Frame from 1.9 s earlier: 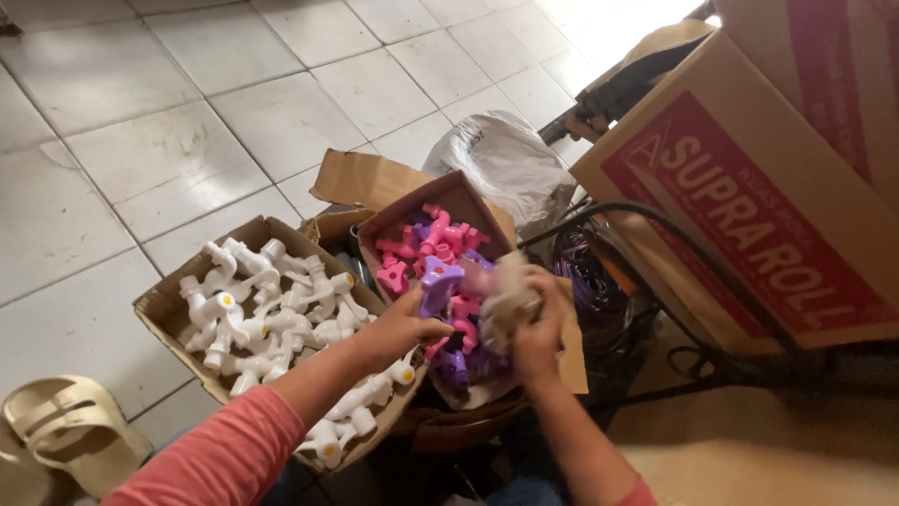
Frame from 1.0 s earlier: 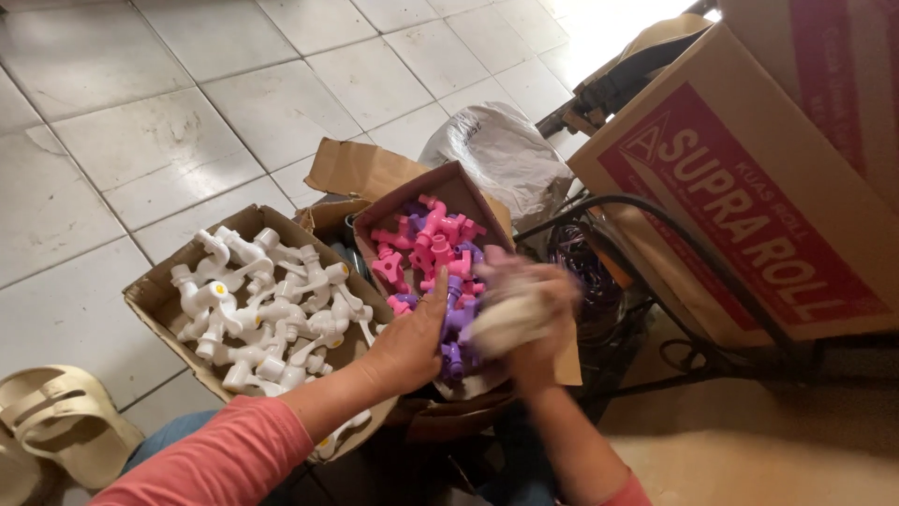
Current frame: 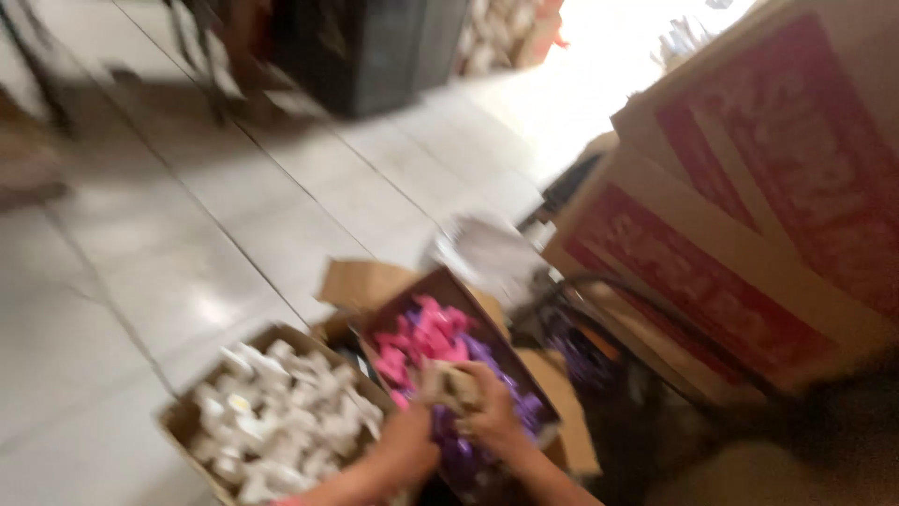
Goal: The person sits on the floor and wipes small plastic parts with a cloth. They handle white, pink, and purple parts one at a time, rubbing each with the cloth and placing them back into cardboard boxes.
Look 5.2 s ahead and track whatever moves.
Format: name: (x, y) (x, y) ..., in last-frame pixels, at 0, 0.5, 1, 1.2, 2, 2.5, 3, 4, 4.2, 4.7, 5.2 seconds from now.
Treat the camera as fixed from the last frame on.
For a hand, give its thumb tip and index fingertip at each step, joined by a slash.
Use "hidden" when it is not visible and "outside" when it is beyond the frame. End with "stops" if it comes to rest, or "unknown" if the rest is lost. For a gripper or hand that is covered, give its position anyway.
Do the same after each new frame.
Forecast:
beige wiping cloth: (449, 388) outside outside outside (561, 393) (569, 396) (556, 395) (472, 382) (439, 377) (483, 372) (446, 413)
purple plastic faucet: (423, 371) (409, 365) (384, 342) (367, 339) (394, 320) stops
purple plastic faucet: hidden hidden hidden hidden (420, 387) (420, 387) (416, 392) (433, 368) (435, 372) (438, 382) hidden
left hand: (431, 451)/(429, 364) (408, 393)/(373, 319) (376, 369)/(348, 303) (373, 363)/(334, 307) (390, 348)/(367, 311) (432, 412)/(411, 382) (413, 421)/(412, 406) (430, 377)/(434, 341) (428, 382)/(431, 349) (428, 392)/(442, 364) (432, 351)/(452, 383)
right hand: (448, 402)/(451, 367) outside outside outside (573, 395)/(568, 382) (573, 391)/(564, 385) (558, 400)/(556, 389) (469, 397)/(478, 370) (442, 383)/(451, 346) (458, 390)/(477, 344) (436, 419)/(434, 387)

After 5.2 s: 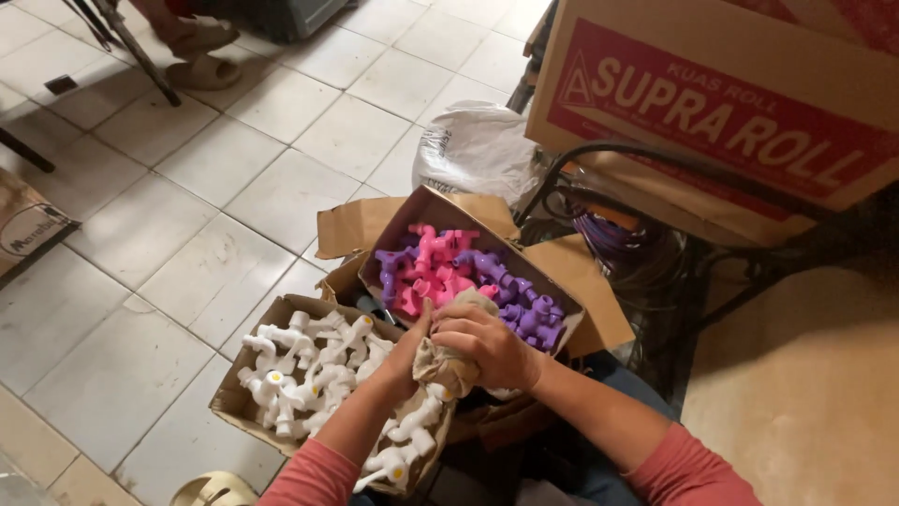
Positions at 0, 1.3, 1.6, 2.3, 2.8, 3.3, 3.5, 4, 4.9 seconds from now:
beige wiping cloth: (447, 358) (439, 317) (503, 301) (444, 339) (428, 376) (429, 374) (413, 385) (413, 381) (441, 342)
purple plastic faucet: hidden (432, 357) (433, 318) (433, 301) (438, 283) (442, 285) (419, 291) (412, 291) (432, 288)
left hand: (433, 292)/(463, 315) (412, 321)/(445, 329) (394, 294)/(436, 295) (415, 314)/(422, 291) (406, 307)/(437, 278) (404, 320)/(464, 298) (376, 305)/(429, 307) (375, 279)/(408, 274) (414, 286)/(433, 282)
right hand: (438, 367)/(429, 337) (438, 324)/(428, 300) (474, 288)/(476, 316) (433, 341)/(431, 299) (434, 369)/(431, 336) (433, 372)/(435, 332) (414, 381)/(409, 354) (422, 392)/(418, 360) (437, 369)/(428, 339)

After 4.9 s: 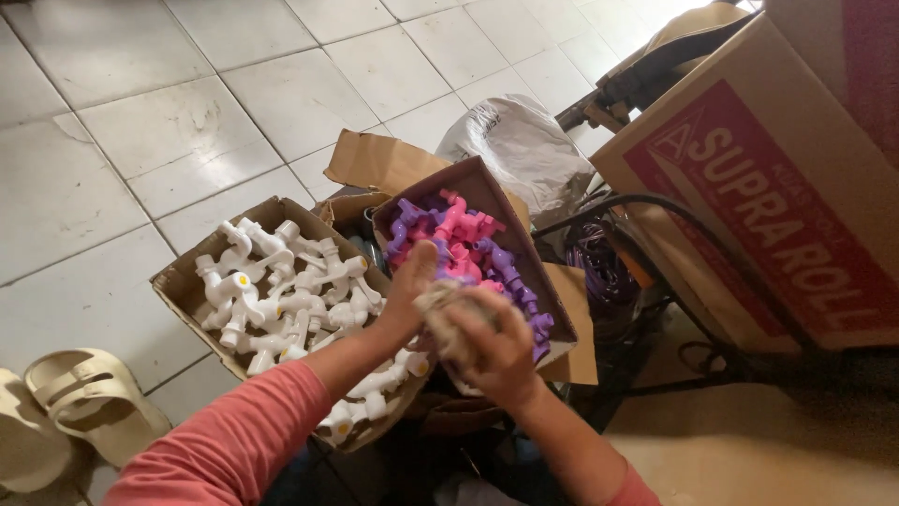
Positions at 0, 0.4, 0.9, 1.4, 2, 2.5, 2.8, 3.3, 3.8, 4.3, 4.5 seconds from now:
beige wiping cloth: (452, 320) (477, 295) (518, 289) (486, 301) (413, 357) (462, 319) (464, 318) (471, 316) (442, 333) (438, 475) (446, 465)
purple plastic faucet: (438, 261) (457, 328) (452, 320) (451, 325) (423, 278) (416, 271) (413, 276) (427, 290) (426, 277) (428, 253) (472, 235)
left hand: (432, 253)/(445, 256) (454, 276)/(483, 293) (428, 260)/(483, 264) (443, 266)/(470, 287) (410, 233)/(464, 248) (408, 241)/(446, 254) (417, 252)/(445, 256) (452, 280)/(464, 280) (424, 251)/(447, 254) (415, 243)/(410, 227) (465, 232)/(450, 203)
right hand: (437, 345)/(441, 313) (478, 317)/(473, 282) (519, 291)/(525, 282) (487, 326)/(494, 283) (442, 395)/(432, 339) (449, 340)/(459, 304) (461, 331)/(469, 301) (463, 308)/(467, 287) (424, 334)/(432, 311) (444, 500)/(451, 463) (450, 493)/(461, 460)

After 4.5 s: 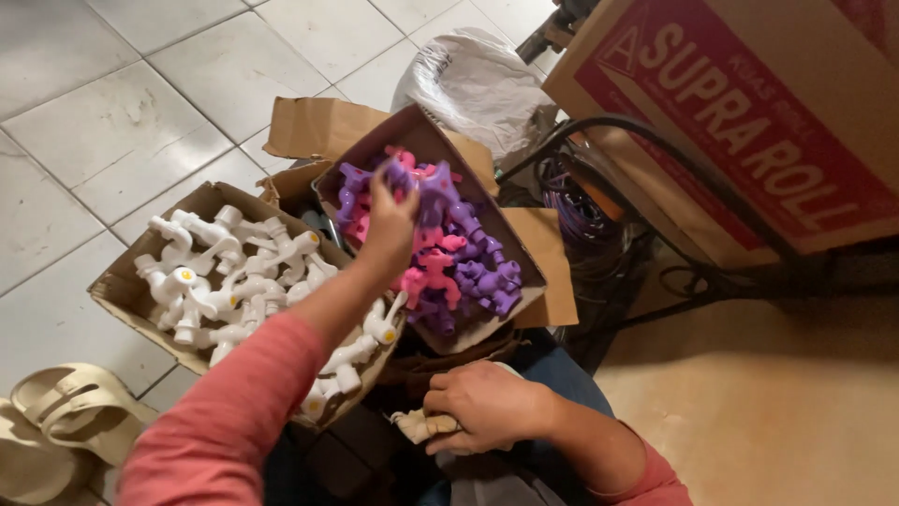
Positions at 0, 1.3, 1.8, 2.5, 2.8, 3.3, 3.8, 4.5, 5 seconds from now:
beige wiping cloth: (423, 424) (448, 371) (496, 302) (435, 326) (443, 306) (411, 291) (445, 260) (415, 296) (402, 295)
purple plastic faucet: (423, 188) (432, 154) stops
pink plastic faucet: hidden (445, 270) (443, 264) (398, 265) (391, 246) (400, 252) (408, 257) (397, 250) (391, 245)
left hand: (414, 187)/(395, 157) (443, 251)/(450, 244) (446, 251)/(450, 247) (406, 250)/(371, 202) (394, 242)/(395, 218) (428, 311)/(413, 256) (401, 257)/(406, 254) (387, 241)/(394, 278) (380, 229)/(414, 253)
right hand: (427, 451)/(438, 418) (465, 392)/(464, 366) (483, 308)/(488, 283) (418, 309)/(417, 269) (434, 301)/(430, 274) (405, 305)/(408, 266) (424, 272)/(445, 241) (422, 299)/(413, 281) (414, 299)/(423, 271)

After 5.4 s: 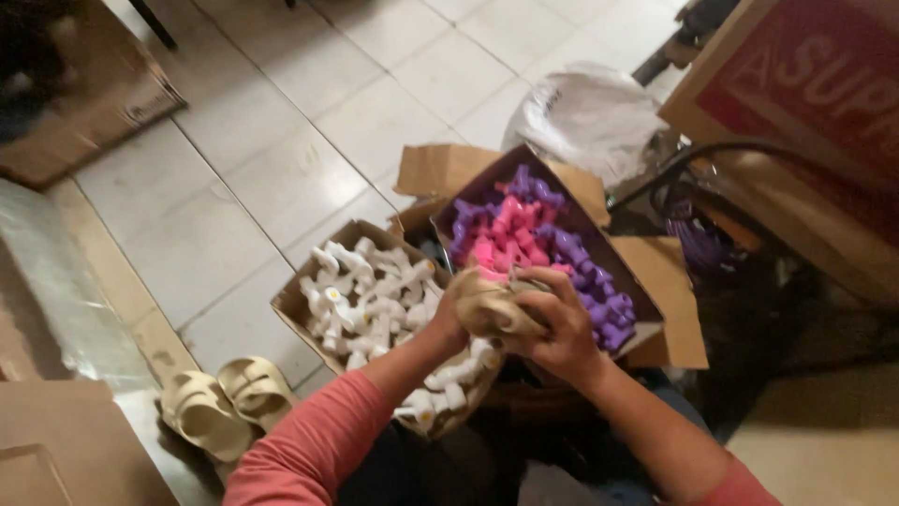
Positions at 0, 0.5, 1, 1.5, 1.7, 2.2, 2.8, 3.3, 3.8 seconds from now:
beige wiping cloth: (494, 306) (484, 326) (468, 347) (450, 334) (478, 292) (501, 275) (463, 338) (494, 382) outside
pink plastic faucet: (490, 263) (484, 284) (467, 273) (470, 275) (488, 258) (500, 282) (468, 258) (467, 256) (535, 267)
left hand: (469, 249)/(498, 265) (460, 275)/(508, 296) (452, 269)/(482, 282) (482, 260)/(504, 260) (471, 252)/(495, 251) (412, 274)/(437, 275) (433, 243)/(463, 248) (436, 244)/(468, 252) (522, 268)/(529, 265)
right hand: (500, 326)/(520, 295) (497, 344)/(484, 328) (475, 359)/(477, 357) (489, 363)/(468, 342) (509, 310)/(491, 293) (501, 299)/(490, 281) (499, 342)/(482, 335) (520, 378)/(509, 377) outside

